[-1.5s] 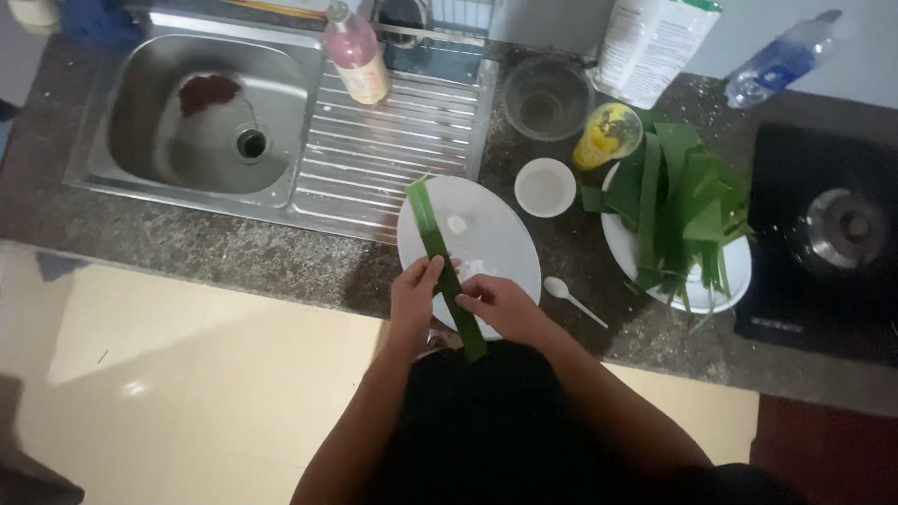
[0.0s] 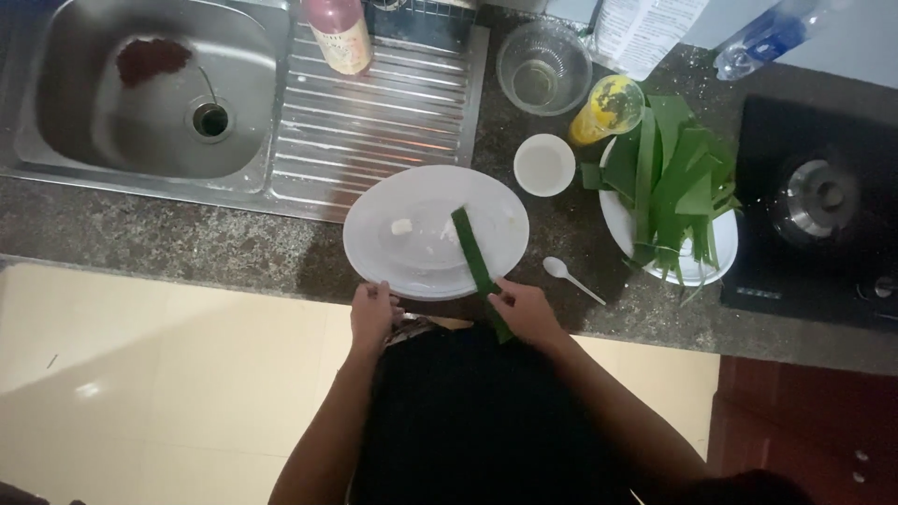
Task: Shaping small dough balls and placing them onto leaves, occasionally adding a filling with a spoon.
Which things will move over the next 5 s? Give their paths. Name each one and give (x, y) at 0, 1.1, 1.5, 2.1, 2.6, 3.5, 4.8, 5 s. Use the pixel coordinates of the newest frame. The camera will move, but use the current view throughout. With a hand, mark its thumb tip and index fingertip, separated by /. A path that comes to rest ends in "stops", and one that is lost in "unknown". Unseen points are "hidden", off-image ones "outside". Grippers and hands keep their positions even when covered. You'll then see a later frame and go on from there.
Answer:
long green leaf strip: (481, 275) (503, 271) (503, 270) (489, 275) stops
small white dough ball: (401, 226) (401, 226) (401, 226) (401, 226) (401, 226) (401, 226) (412, 222) (420, 225)
left hand: (386, 281)/(383, 290) (477, 262)/(467, 231) (467, 261)/(452, 232) (485, 263)/(480, 235) (460, 264)/(445, 236) (473, 263)/(458, 237) (419, 225)/(412, 221) (436, 241)/(431, 229)
right hand: (492, 297)/(496, 277) (509, 307)/(515, 278) (516, 294)/(521, 269) (514, 283)/(527, 258) (513, 270)/(515, 266) (511, 274)/(512, 267) stops

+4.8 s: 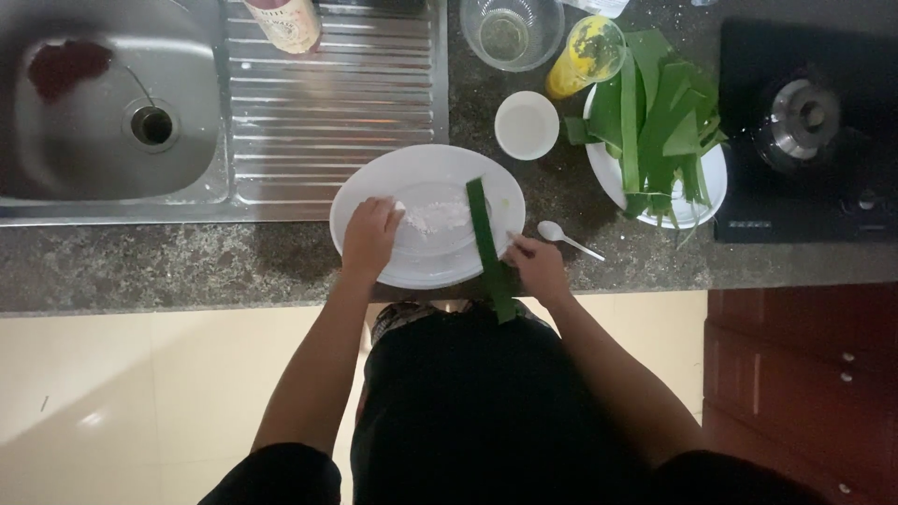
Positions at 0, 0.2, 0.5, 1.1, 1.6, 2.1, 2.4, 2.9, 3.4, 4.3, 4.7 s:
small white dough ball: (397, 208) (406, 209) (418, 209) (410, 229) (409, 216) (409, 203) (409, 204) (414, 212) (414, 222) (431, 215) (440, 211)
left hand: (404, 210)/(396, 205) (425, 223)/(418, 211) (425, 214)/(417, 207) (418, 240)/(410, 221) (412, 222)/(415, 206) (418, 214)/(411, 197) (415, 222)/(414, 210) (420, 223)/(418, 211) (416, 232)/(415, 216) (424, 219)/(416, 208) (442, 223)/(431, 202)
right hand: (507, 251)/(511, 239) (503, 248)/(506, 239) (502, 248)/(505, 239) (502, 248)/(507, 238) (500, 250)/(504, 239) (516, 244)/(523, 228) (523, 243)/(530, 227) (529, 247)/(534, 229) (528, 250)/(534, 236) (535, 263)/(537, 243) (468, 225)/(466, 208)

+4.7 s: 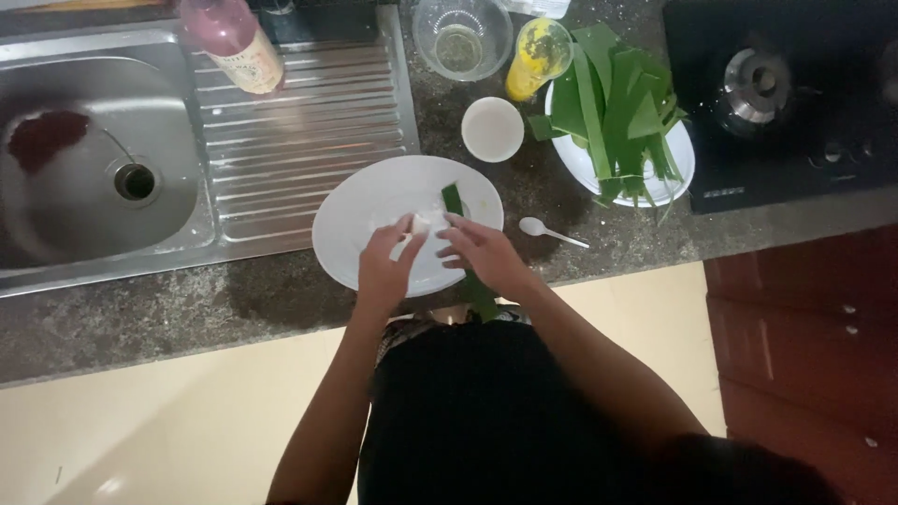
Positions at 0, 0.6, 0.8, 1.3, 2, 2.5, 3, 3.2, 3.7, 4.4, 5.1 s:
small white dough ball: (420, 223) (419, 233) (418, 237) (418, 245) (395, 241) (403, 233) (397, 230) (397, 225) (401, 229) (397, 224) (407, 228)
left hand: (423, 235)/(411, 216) (429, 242)/(422, 222) (430, 240)/(424, 229) (419, 243)/(418, 240) (396, 248)/(396, 229) (408, 249)/(401, 219) (401, 232)/(390, 212) (400, 230)/(390, 208) (403, 232)/(403, 221) (406, 243)/(397, 217) (414, 237)/(411, 221)
right hand: (448, 232)/(445, 217) (420, 231)/(416, 243) (419, 229)/(419, 243) (407, 233)/(406, 242) (393, 226)/(386, 246) (407, 221)/(396, 236) (407, 221)/(396, 234) (409, 222)/(394, 230) (396, 226)/(393, 233) (394, 226)/(386, 238) (437, 237)/(400, 233)

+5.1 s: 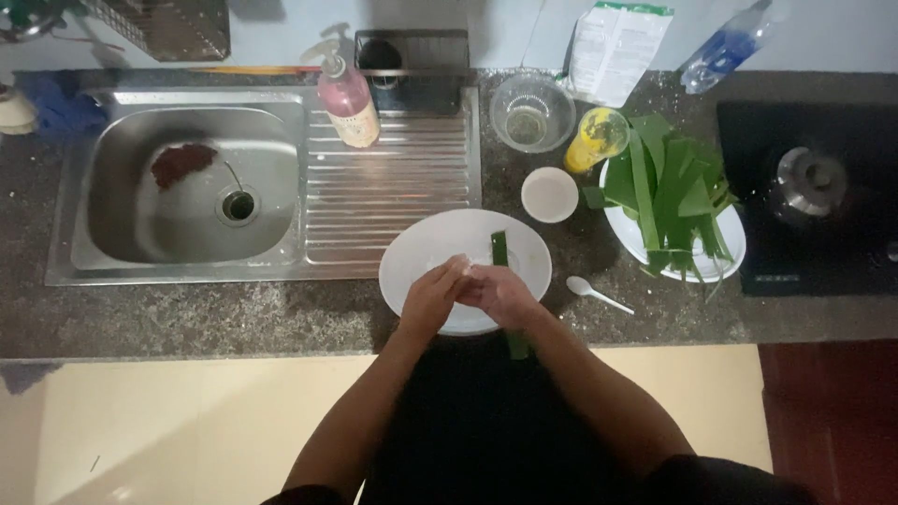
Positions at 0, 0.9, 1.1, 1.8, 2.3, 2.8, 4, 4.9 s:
small white dough ball: (464, 268) (459, 283) (450, 277) (432, 269) (451, 273) (454, 274) (415, 282) (450, 273)
white plastic spoon: (596, 295) (596, 295) (596, 295) (597, 298) (580, 238) (565, 219) (483, 278) (538, 247)
left hand: (468, 278)/(468, 263) (462, 291)/(458, 271) (457, 281)/(446, 270) (432, 270)/(427, 265) (457, 273)/(447, 267) (460, 276)/(452, 270) (418, 284)/(416, 272) (460, 283)/(453, 268)
right hand: (492, 277)/(459, 271) (460, 268)/(455, 282) (458, 274)/(461, 280) (602, 299)/(609, 296) (584, 251)/(586, 244) (568, 222)/(568, 235) (499, 277)/(496, 282) (554, 257)/(547, 263)

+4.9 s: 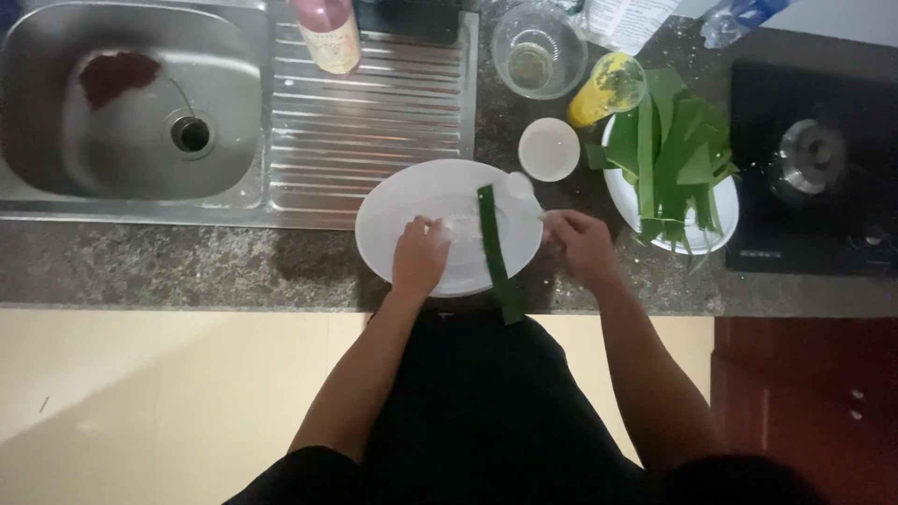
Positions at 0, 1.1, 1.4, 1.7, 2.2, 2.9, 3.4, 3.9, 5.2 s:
small white dough ball: (435, 227) (424, 209) (419, 209) (407, 199) (435, 222) (444, 229) (449, 229) (452, 228) hidden
white plastic spoon: (535, 206) (499, 235) (499, 222) (504, 217) (576, 255) (553, 266) stops
left hand: (446, 239)/(439, 223) (433, 206)/(426, 214) (418, 201)/(420, 203) (419, 199)/(410, 196) (443, 225)/(431, 221) (450, 230)/(443, 246) (461, 222)/(461, 228) (456, 220)/(461, 224) (449, 232)/(447, 218)
right hand: (552, 219)/(544, 224) (517, 242)/(515, 243) (524, 231)/(521, 227) (533, 231)/(534, 224) (586, 268)/(587, 262) (544, 253)/(545, 235) (452, 243)/(454, 215) (449, 236)/(447, 225) (464, 239)/(464, 222)

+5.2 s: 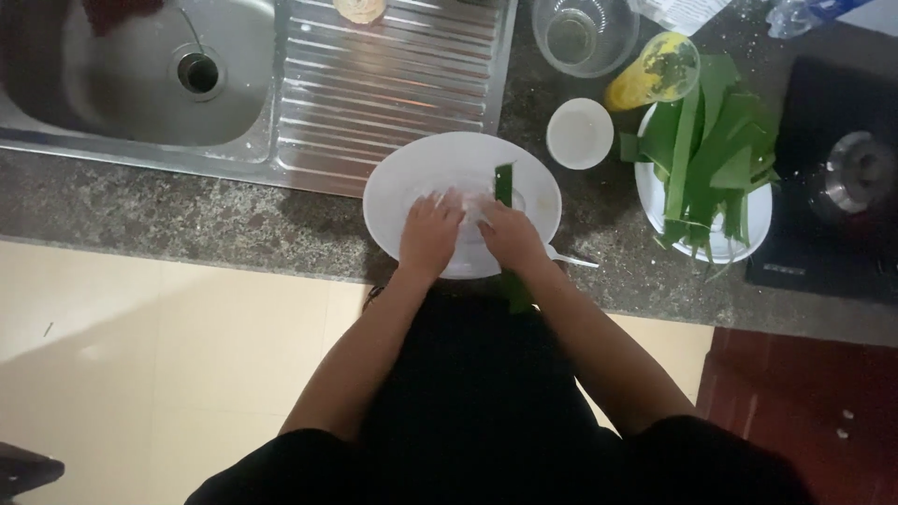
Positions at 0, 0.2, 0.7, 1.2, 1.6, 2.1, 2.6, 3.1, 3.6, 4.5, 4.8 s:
long green leaf strip: (509, 238) (509, 238) (515, 234) (519, 225) (519, 225) (519, 225) (519, 225) (519, 225) (519, 225) (519, 225) (531, 214)
small white dough ball: hidden hidden hidden (458, 218) (458, 219) (459, 219) (460, 231) (464, 226) (463, 216) (462, 198) (462, 198)
left hand: (462, 213)/(461, 197) (464, 234)/(474, 208) (460, 237)/(473, 216) (408, 216)/(407, 201) (389, 226)/(372, 226) (383, 229)/(372, 237) (384, 231)/(373, 240) stops
right hand: (477, 221)/(478, 203) (495, 225)/(495, 210) (502, 227)/(512, 209) (479, 228)/(480, 223) (469, 254)/(456, 226) (464, 239)/(453, 220) (491, 212)/(495, 194) (461, 238)/(463, 198) (454, 215)/(453, 194) (477, 214)/(488, 212) (502, 208)/(507, 203)

